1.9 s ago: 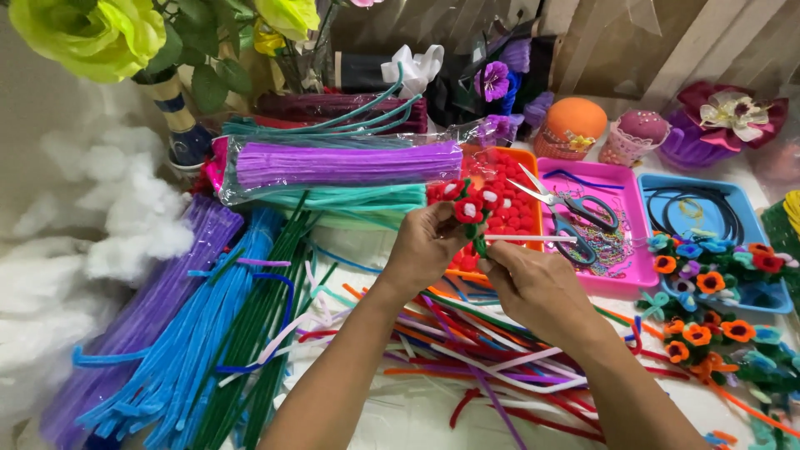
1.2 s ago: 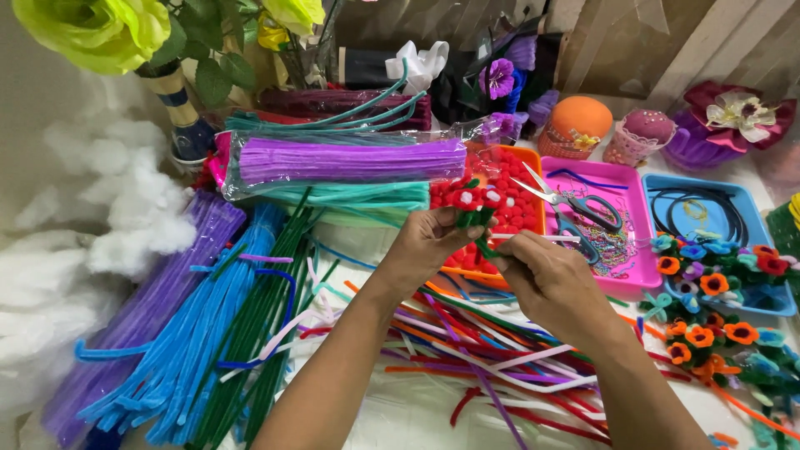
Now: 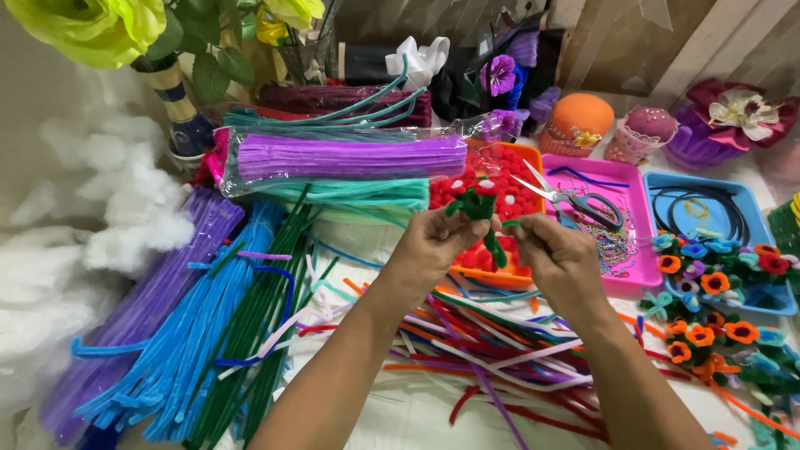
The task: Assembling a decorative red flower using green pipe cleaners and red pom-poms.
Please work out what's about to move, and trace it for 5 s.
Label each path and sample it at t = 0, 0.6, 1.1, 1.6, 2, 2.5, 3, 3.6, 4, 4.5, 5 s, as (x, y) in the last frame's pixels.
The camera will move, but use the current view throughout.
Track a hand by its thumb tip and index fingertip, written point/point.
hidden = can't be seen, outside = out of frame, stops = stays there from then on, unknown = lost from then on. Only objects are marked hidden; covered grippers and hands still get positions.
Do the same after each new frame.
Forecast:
red pipe-cleaner flower bunch: (475, 206) (445, 185) (452, 191) (439, 183) (432, 181) (431, 192) (456, 214) (475, 218) (459, 206) (441, 194) (455, 196)
green pipe cleaner: (511, 225) (465, 248) (517, 226) (470, 244) (560, 190) (506, 288) (506, 298) stops
left hand: (495, 228)/(495, 220) (473, 200)/(466, 206) (469, 213)/(461, 212) (464, 198)/(463, 198) (454, 199)/(451, 196) (457, 209)/(448, 200) (486, 235)/(478, 222) (496, 239)/(491, 235) (488, 226)/(487, 213) (467, 207)/(461, 194) (488, 213)/(475, 195)
right hand: (521, 238)/(515, 239) (475, 262)/(463, 263) (537, 233)/(526, 236) (481, 256)/(467, 260) (560, 212)/(543, 215) (507, 262)/(504, 255) (498, 242)/(489, 237) (504, 246)/(497, 247) (523, 229)/(514, 220) (495, 245)/(484, 227) (497, 238)/(499, 217)

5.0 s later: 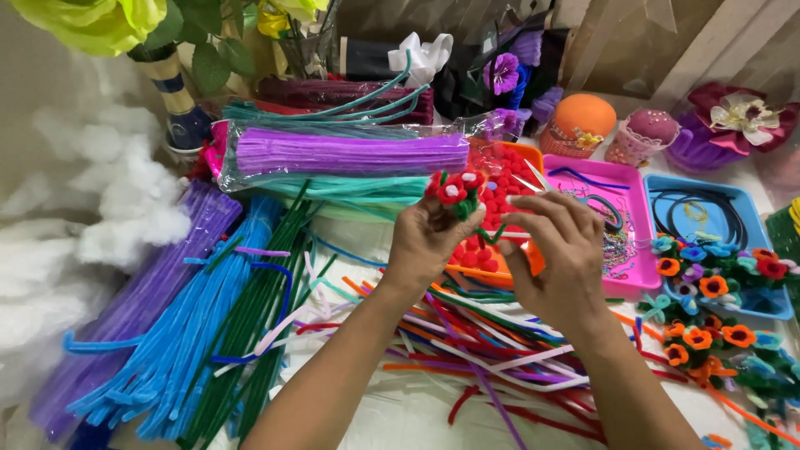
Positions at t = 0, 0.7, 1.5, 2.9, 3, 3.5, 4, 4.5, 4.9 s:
red pipe-cleaner flower bunch: (458, 195) (471, 199) (479, 200) (470, 195) (472, 192) (488, 197) (505, 209) (490, 202) (502, 211)
left hand: (491, 213)/(478, 195) (483, 220)/(480, 215) (493, 231)/(490, 217) (487, 219)/(483, 209) (488, 220)/(482, 209) (492, 230)/(485, 224) (505, 237)/(499, 232) (500, 228)/(497, 216) (508, 240)/(508, 226)
right hand: (500, 238)/(502, 217) (499, 240)/(484, 244) (491, 246)/(485, 257) (498, 259)/(502, 270) (502, 258)/(503, 272) (512, 256)/(511, 264) (515, 247)/(510, 248) (522, 232)/(506, 241) (513, 243)/(517, 268)

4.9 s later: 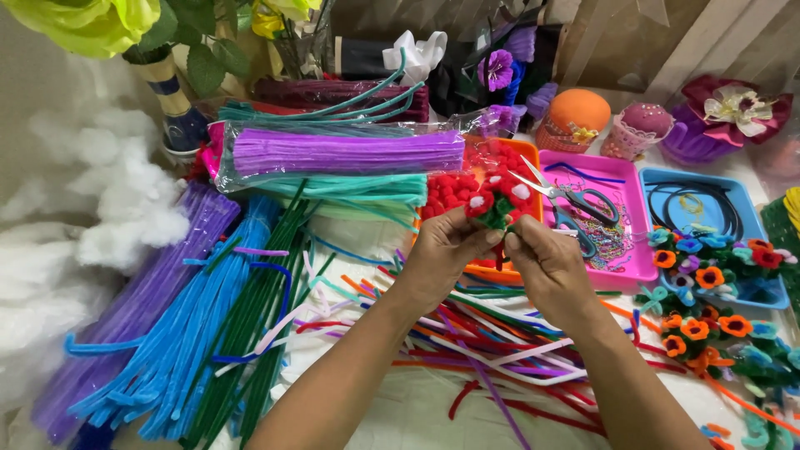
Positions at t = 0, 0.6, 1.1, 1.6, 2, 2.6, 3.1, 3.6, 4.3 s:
red pipe-cleaner flower bunch: (498, 206) (501, 213) (495, 219) (489, 208) (485, 202) (484, 202) (473, 195) (470, 189) (476, 197)
left hand: (504, 234)/(504, 221) (508, 238)/(511, 227) (504, 256)/(507, 241) (497, 250)/(501, 234) (495, 235)/(499, 220) (494, 236)/(497, 221) (485, 222)/(487, 218) (490, 219)/(487, 212) (496, 227)/(489, 224)
right hand: (509, 238)/(514, 263) (508, 241)/(520, 262) (506, 257)/(502, 261) (505, 243)/(508, 267) (516, 233)/(510, 243) (512, 241)/(506, 252) (504, 239)/(502, 237) (483, 244)/(493, 220) (496, 244)/(500, 247)

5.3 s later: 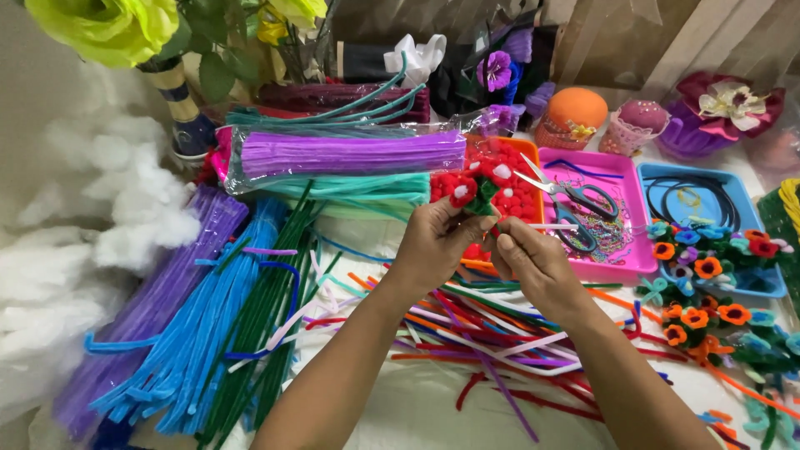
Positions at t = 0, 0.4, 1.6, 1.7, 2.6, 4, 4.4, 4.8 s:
red pipe-cleaner flower bunch: (481, 191) (489, 184) (457, 226) (451, 222) (453, 208) (481, 235) (461, 219) (479, 231)
green pipe cleaner: (502, 286) (502, 286) (506, 286) (503, 277) (513, 257) (583, 274) stops
left hand: (489, 223)/(491, 219) (509, 224)/(510, 221) (469, 259)/(462, 252) (467, 254)/(457, 251) (461, 246)/(463, 234) (476, 265)/(476, 260) (466, 247)/(471, 245) (478, 255)/(482, 245)
right hand: (501, 236)/(487, 254) (518, 235)/(497, 232) (511, 291)/(517, 296) (523, 289)/(526, 294) (535, 263)/(526, 270) (483, 281)/(482, 283) (488, 272)/(487, 274) (487, 263)/(489, 267)

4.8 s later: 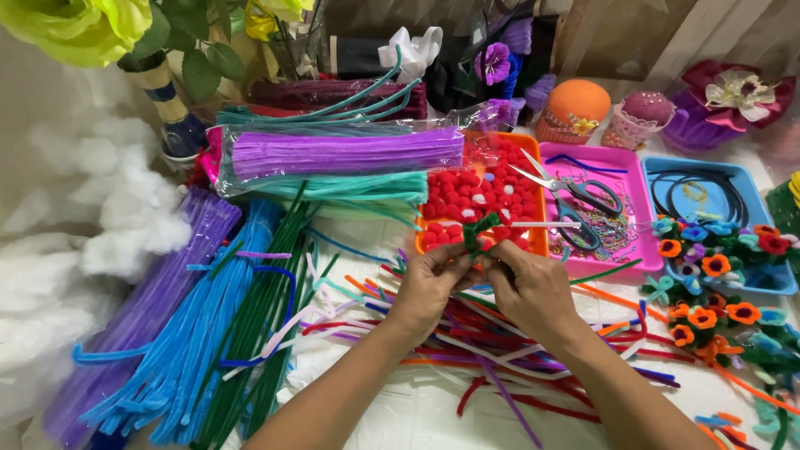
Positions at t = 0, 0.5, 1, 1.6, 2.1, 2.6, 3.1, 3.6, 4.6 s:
red pipe-cleaner flower bunch: (479, 231) (493, 236) (498, 243) (487, 236) (519, 288) (509, 293) (480, 244) (502, 248) (498, 228)
green pipe cleaner: (582, 279) (583, 278) (581, 275) (586, 270) (611, 272) (608, 235) (586, 298) (475, 279) (513, 264)
left hand: (478, 256)/(482, 246) (479, 264)/(480, 249) (478, 263)/(484, 249) (465, 247)/(467, 247) (486, 278)/(489, 283) (483, 292)/(483, 291) (459, 247)/(458, 252) (477, 261)/(474, 259) (500, 243)/(502, 248)
right hand: (487, 264)/(489, 268) (487, 265)/(488, 274) (488, 271)/(495, 279) (486, 269)/(483, 262) (514, 275)/(499, 280) (482, 268)/(489, 271) (498, 272)/(489, 273) (485, 274)/(478, 264) (515, 245)/(515, 253)

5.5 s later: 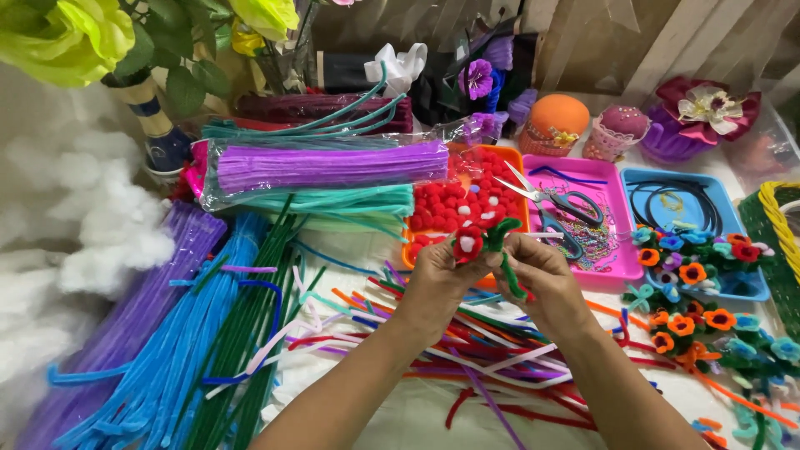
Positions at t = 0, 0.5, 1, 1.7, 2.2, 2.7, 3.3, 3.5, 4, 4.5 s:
red pipe-cleaner flower bunch: (481, 240) (466, 228) (490, 243) (480, 241) (473, 236) (459, 229) (480, 242) (472, 237) (479, 244) (458, 230)
green pipe cleaner: (512, 278) (473, 270) (511, 282) (479, 275) (507, 274) (468, 276) (513, 278) (506, 264) (512, 263) (496, 260)
left hand: (508, 256)/(509, 244) (468, 230)/(466, 240) (505, 268)/(509, 257) (474, 240)/(471, 245) (495, 252)/(496, 251) (471, 232)/(463, 230) (508, 262)/(510, 257) (491, 244)/(492, 236) (476, 256)/(487, 236) (479, 237)/(463, 247)
right hand: (504, 256)/(501, 265) (470, 274)/(462, 291) (520, 247)/(502, 252) (490, 285)/(482, 296) (514, 256)/(507, 280) (470, 286)/(460, 303) (517, 252)/(503, 267) (488, 266)/(482, 290) (523, 267)/(524, 292) (480, 266)/(490, 299)

